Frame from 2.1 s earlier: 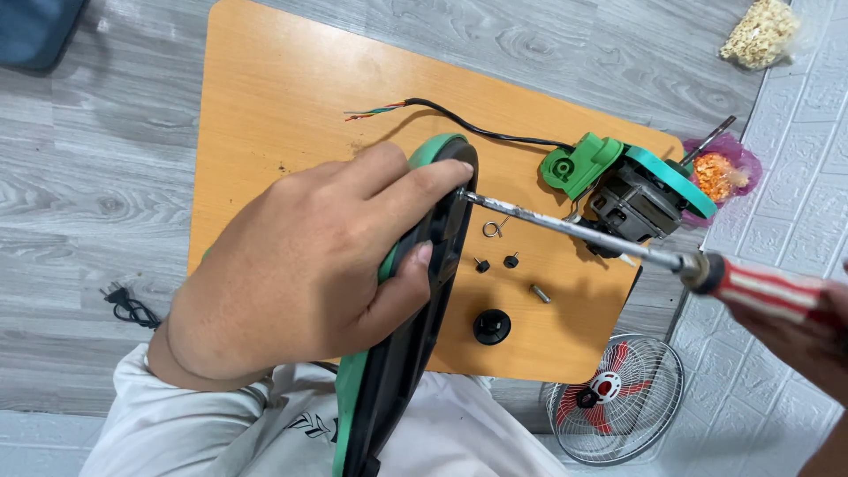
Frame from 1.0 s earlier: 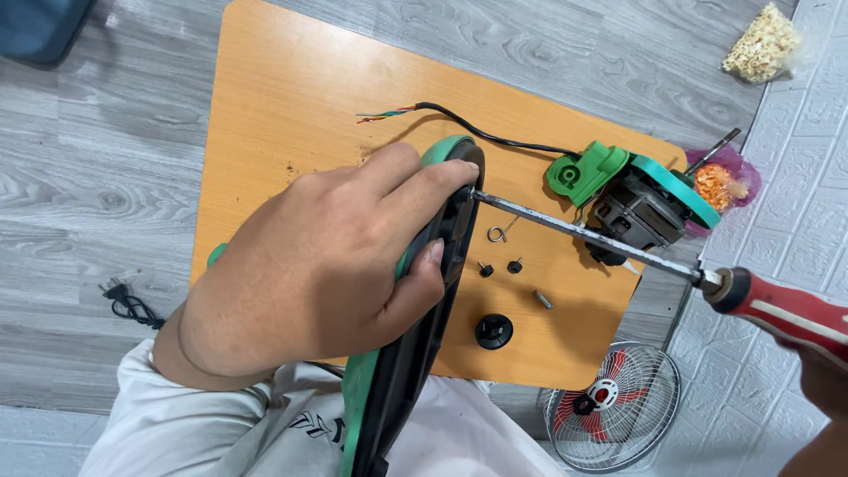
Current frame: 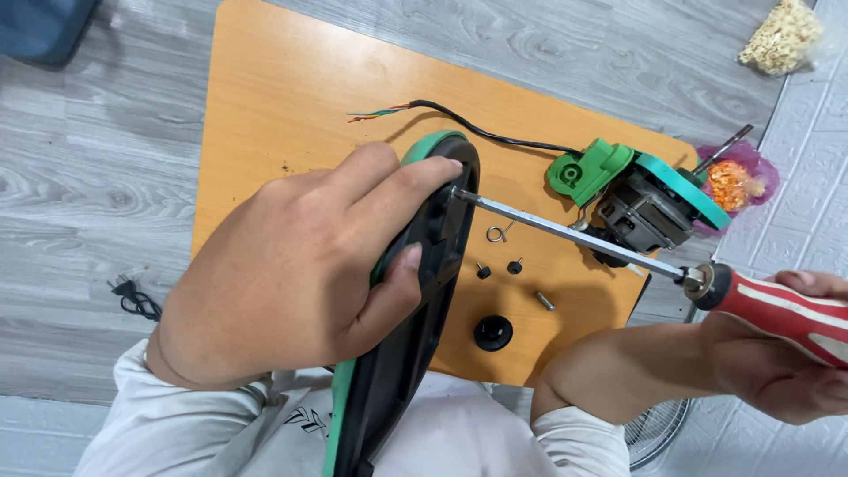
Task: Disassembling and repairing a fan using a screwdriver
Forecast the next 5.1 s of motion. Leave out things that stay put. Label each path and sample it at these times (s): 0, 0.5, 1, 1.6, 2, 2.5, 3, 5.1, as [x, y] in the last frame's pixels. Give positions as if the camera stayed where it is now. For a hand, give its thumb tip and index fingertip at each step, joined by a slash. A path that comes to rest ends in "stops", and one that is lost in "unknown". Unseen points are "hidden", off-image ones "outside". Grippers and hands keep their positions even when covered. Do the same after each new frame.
red and white handled screwdriver: [662, 269] [658, 256] [659, 256] [653, 243] [665, 266] [653, 238] [661, 259] [663, 256]
left hand: [408, 250]/[447, 161] [401, 254]/[436, 164] [403, 253]/[444, 164] [393, 258]/[431, 168] [405, 254]/[442, 166] [398, 263]/[438, 163] [405, 254]/[440, 163] [409, 255]/[444, 155]
right hand: [845, 404]/outside outside/[811, 261] outside/[828, 256] outside/[810, 269] [825, 367]/[807, 335] [840, 289]/[794, 250] [829, 375]/[847, 302] [840, 323]/[847, 283]

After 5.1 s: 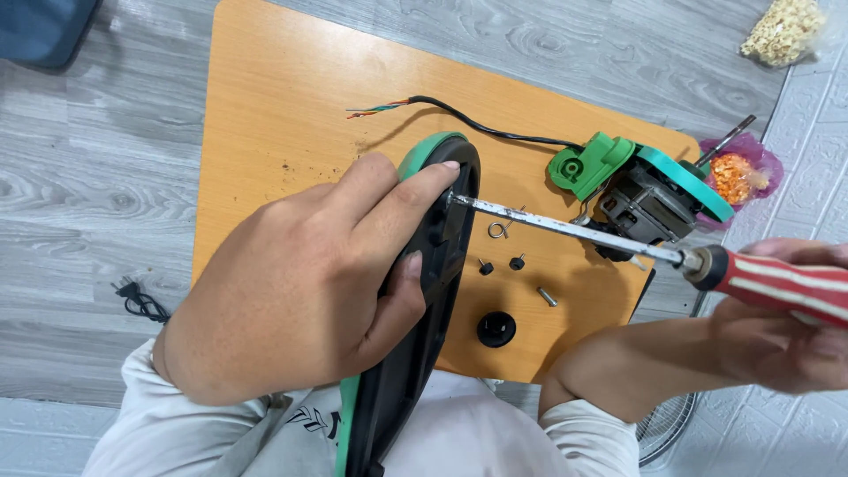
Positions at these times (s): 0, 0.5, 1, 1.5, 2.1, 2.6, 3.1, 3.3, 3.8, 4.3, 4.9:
red and white handled screwdriver: [662, 254] [671, 277] [677, 282] [671, 267] [679, 252] [662, 268] [717, 268] [738, 269] [660, 234] [663, 221] [655, 199]
green and black fan base: [407, 334] [415, 341] [415, 343] [421, 343] [419, 339] [427, 331] [410, 312] stops
left hand: [407, 258]/[440, 159] [422, 266]/[452, 171] [417, 260]/[450, 157] [416, 259]/[455, 157] [417, 262]/[458, 154] [418, 264]/[456, 159] [402, 247]/[430, 152] [392, 255]/[427, 156] [398, 253]/[430, 162] [403, 252]/[437, 163] [401, 255]/[437, 162]
right hand: [841, 319]/[847, 278] [749, 315]/[819, 276] [759, 311]/[803, 278] [776, 312]/[743, 268] [739, 311]/[763, 274] [724, 323]/[706, 258] unknown

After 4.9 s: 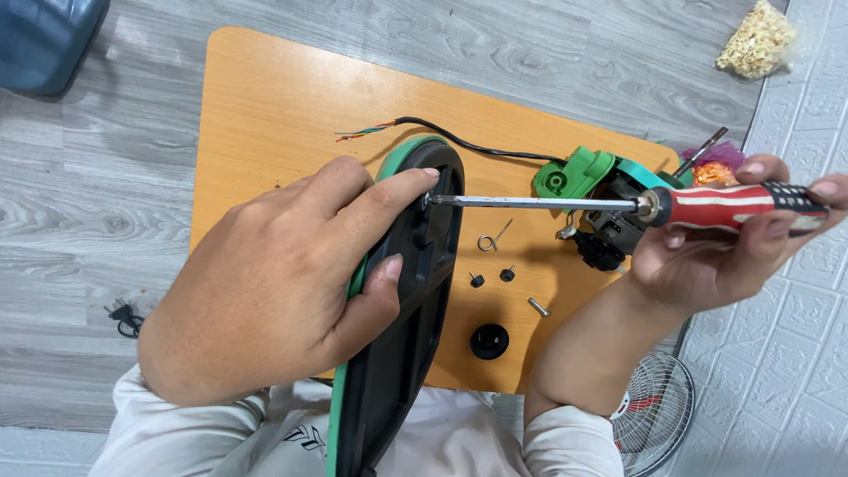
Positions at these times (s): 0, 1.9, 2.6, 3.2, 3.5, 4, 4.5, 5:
red and white handled screwdriver: [631, 205] [671, 258] [669, 267] [656, 260] [652, 277] [653, 285] [825, 328] [837, 225]
green and black fan base: [395, 318] [394, 345] [389, 348] [391, 347] [392, 348] [399, 348] [389, 324] [391, 326]
left hand: [386, 263]/[418, 175] [400, 262]/[441, 157] [395, 262]/[437, 165] [402, 262]/[429, 159] [398, 263]/[424, 172] [403, 277]/[429, 183] [385, 270]/[420, 219] [389, 282]/[422, 241]
right hand: [783, 224]/[823, 186] [786, 367]/[780, 291] [729, 327]/[733, 270] [702, 329]/[723, 223] [687, 330]/[686, 263] [737, 335]/[663, 282] [790, 363]/[832, 314] outside

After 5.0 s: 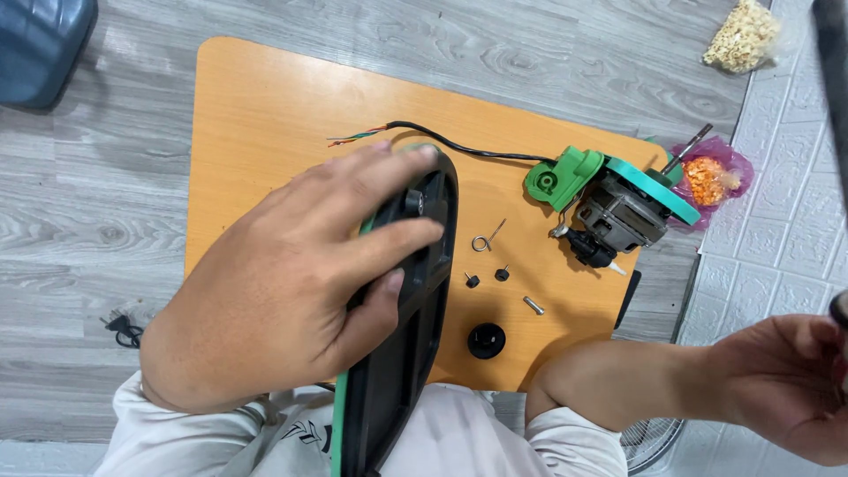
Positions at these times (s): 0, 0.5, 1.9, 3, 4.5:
red and white handled screwdriver: [839, 212] [635, 276] [628, 258] [645, 260] [649, 272]
green and black fan base: [395, 325] [398, 322] [405, 311] [405, 343] [405, 338]
left hand: [392, 281]/[423, 239] [387, 295]/[420, 244] [384, 298]/[399, 228] [417, 313]/[452, 253] [406, 288]/[447, 211]
right hand: outside [781, 274]/[792, 357] [787, 272]/[786, 341] [709, 307]/[745, 258] [720, 333]/[740, 295]

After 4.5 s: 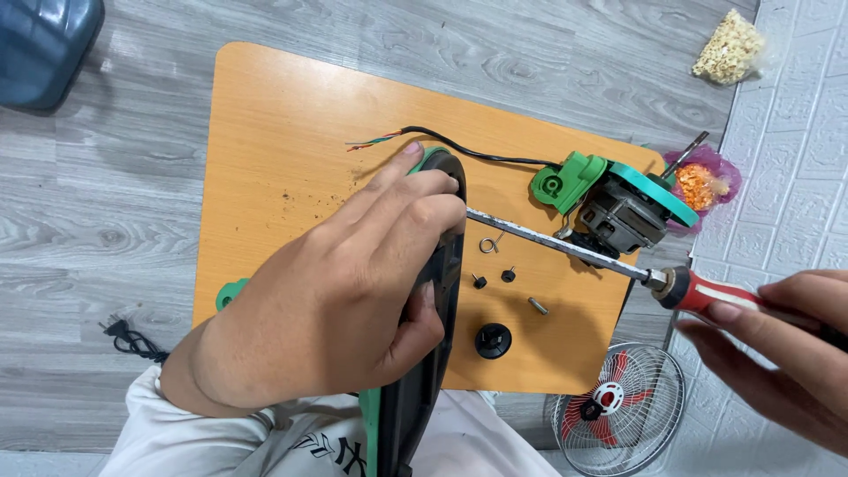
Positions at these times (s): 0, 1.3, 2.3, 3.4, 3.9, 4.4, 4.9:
red and white handled screwdriver: [645, 276] [659, 253] [644, 267] [651, 266] [641, 256] [636, 260] [629, 242]
green and black fan base: [417, 338] [422, 343] [422, 334] [421, 332] [418, 323] [404, 322] [403, 325]
left hand: [417, 289]/[460, 214] [429, 290]/[468, 215] [418, 309]/[473, 219] [428, 279]/[461, 182] [428, 236]/[457, 190] [416, 222]/[425, 202] [404, 219]/[425, 206]
right hand: [713, 335]/[733, 298] [837, 349]/[837, 275] [811, 364]/[820, 302] [822, 348]/[827, 282] [797, 325]/[821, 279] [808, 305]/[817, 272] [803, 279]/[812, 250]

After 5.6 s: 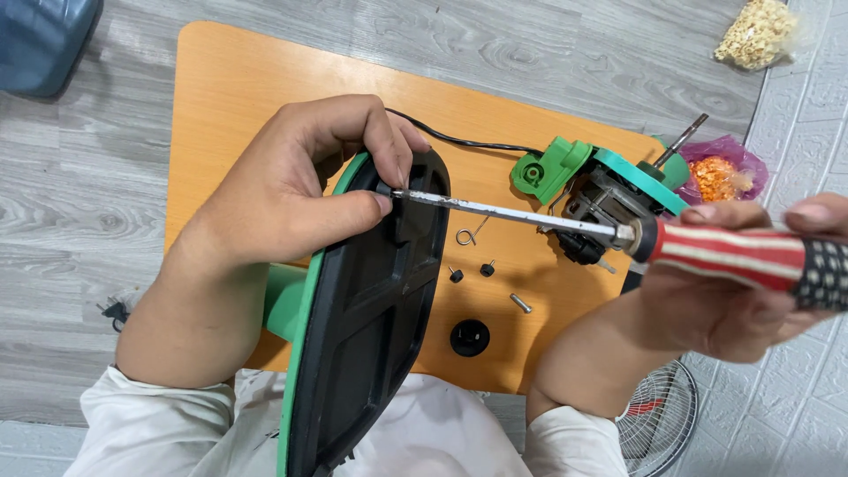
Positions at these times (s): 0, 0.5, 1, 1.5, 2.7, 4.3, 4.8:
red and white handled screwdriver: [616, 233] [613, 240] [616, 274] [603, 287] [656, 278] [662, 297] [673, 300]
left hand: [373, 204]/[381, 190] [369, 206]/[432, 137] [378, 203]/[392, 190] [375, 194]/[394, 181] [404, 211]/[425, 193] [399, 216]/[420, 193] [403, 204]/[416, 193]
right hand: [780, 293]/[841, 243] [812, 294]/[815, 251] [768, 373]/[809, 316] [778, 439]/[808, 368] [746, 309]/[765, 287] [776, 413]/[766, 250] [807, 319]/[758, 363]

